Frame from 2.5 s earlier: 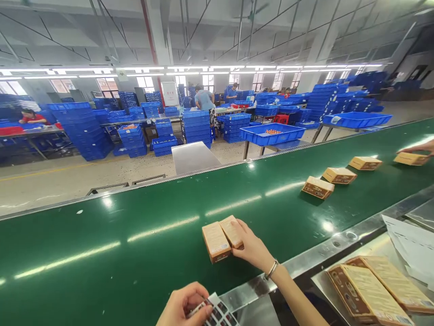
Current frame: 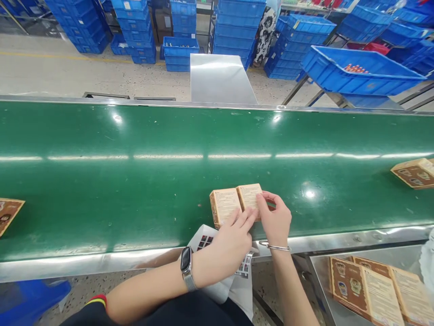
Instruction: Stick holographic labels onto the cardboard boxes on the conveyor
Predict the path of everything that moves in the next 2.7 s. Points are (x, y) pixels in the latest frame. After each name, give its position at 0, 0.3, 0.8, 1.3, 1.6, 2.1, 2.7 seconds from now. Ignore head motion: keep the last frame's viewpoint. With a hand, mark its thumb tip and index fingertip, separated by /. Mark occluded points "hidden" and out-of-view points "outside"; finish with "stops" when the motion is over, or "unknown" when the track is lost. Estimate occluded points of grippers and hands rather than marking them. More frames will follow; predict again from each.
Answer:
holographic label sheet: (220, 251) (246, 254) (248, 270) (236, 269) (223, 267) (233, 269) (236, 261)
tan and brown cardboard box: (250, 198) (262, 200) (311, 208) stops
tan and brown cardboard box: (225, 205) (225, 205) (225, 205) (225, 205) (225, 205) (231, 207) (246, 206)
left hand: (245, 246)/(246, 237) (256, 242)/(253, 241) (251, 250)/(246, 251) (241, 245)/(239, 254) (234, 250)/(233, 258) (233, 264)/(228, 266) (242, 256)/(239, 256)
right hand: (259, 194)/(259, 196) (279, 191)/(285, 190) (267, 248)/(259, 233) (261, 248)/(250, 246) (272, 221)/(284, 204) (247, 214)/(254, 196) (254, 196)/(252, 198)

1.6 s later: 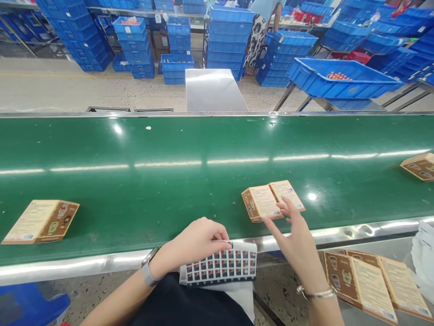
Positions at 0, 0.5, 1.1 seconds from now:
holographic label sheet: (220, 264) (231, 267) (234, 260)
tan and brown cardboard box: (261, 203) (225, 206) (241, 206)
left hand: (231, 247)/(229, 255) (230, 262)/(226, 264) (239, 256)/(237, 255)
right hand: (265, 218)/(276, 202) (241, 213)/(248, 196) (248, 196)/(247, 199)

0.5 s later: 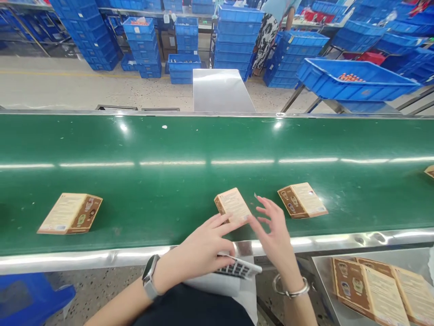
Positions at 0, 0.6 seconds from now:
tan and brown cardboard box: (233, 206) (248, 207)
left hand: (235, 263)/(231, 264) (244, 257)/(241, 256)
right hand: (247, 214)/(254, 197) (255, 197)/(253, 200)

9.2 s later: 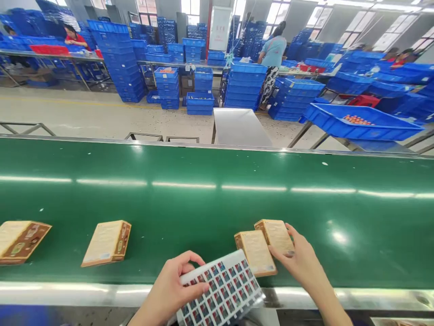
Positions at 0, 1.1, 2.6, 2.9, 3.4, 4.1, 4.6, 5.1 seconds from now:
holographic label sheet: (220, 292) (298, 293) (309, 302) (325, 299) (283, 298) (269, 297) (300, 294) (312, 298)
tan and brown cardboard box: (275, 236) (280, 232) (304, 228) (319, 227) (401, 225) stops
tan and brown cardboard box: (256, 252) (256, 252) (256, 252) (256, 252) (281, 236) (282, 232) (292, 232) (302, 228)
left hand: (212, 286)/(205, 274) (284, 275)/(280, 277) (314, 273)/(302, 272) (330, 283)/(318, 281) (267, 285)/(265, 281) (268, 269)/(271, 273) (296, 281)/(292, 281) (305, 276)/(301, 280)
right hand: (263, 241)/(271, 224) (302, 269)/(284, 259) (309, 221)/(309, 227) (328, 219)/(331, 216) (274, 239)/(277, 219) (293, 268)/(281, 271) (300, 227)/(295, 230) (306, 227)/(306, 231)

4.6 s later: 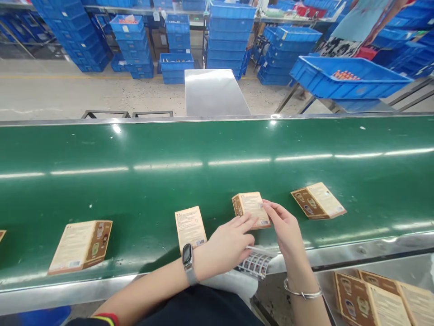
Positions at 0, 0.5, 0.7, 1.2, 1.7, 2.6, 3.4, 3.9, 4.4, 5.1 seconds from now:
holographic label sheet: (254, 263) (265, 265) (267, 267) (276, 293) (245, 286) (235, 272) (256, 275) (263, 274) (275, 292) (251, 273)
tan and brown cardboard box: (251, 209) (261, 205) (265, 204) (368, 211) stops
tan and brown cardboard box: (191, 227) (191, 227) (191, 227) (191, 227) (191, 227) (191, 227) (253, 212) (262, 209) (280, 211) (280, 211)
left hand: (252, 252)/(249, 252) (261, 247)/(258, 250) (265, 247)/(262, 248) (272, 272)/(269, 260) (240, 260)/(243, 269) (229, 254)/(232, 263) (253, 254)/(248, 256) (262, 251)/(257, 255) (269, 264)/(268, 263) (236, 248)/(238, 257)
right hand: (262, 202)/(260, 204) (269, 201)/(270, 204) (277, 196)/(289, 193) (280, 264)/(271, 254) (251, 256)/(244, 257) (279, 230)/(288, 216) (261, 201)/(259, 204) (270, 198)/(277, 195) (282, 257)/(273, 250) (265, 240)/(261, 242)

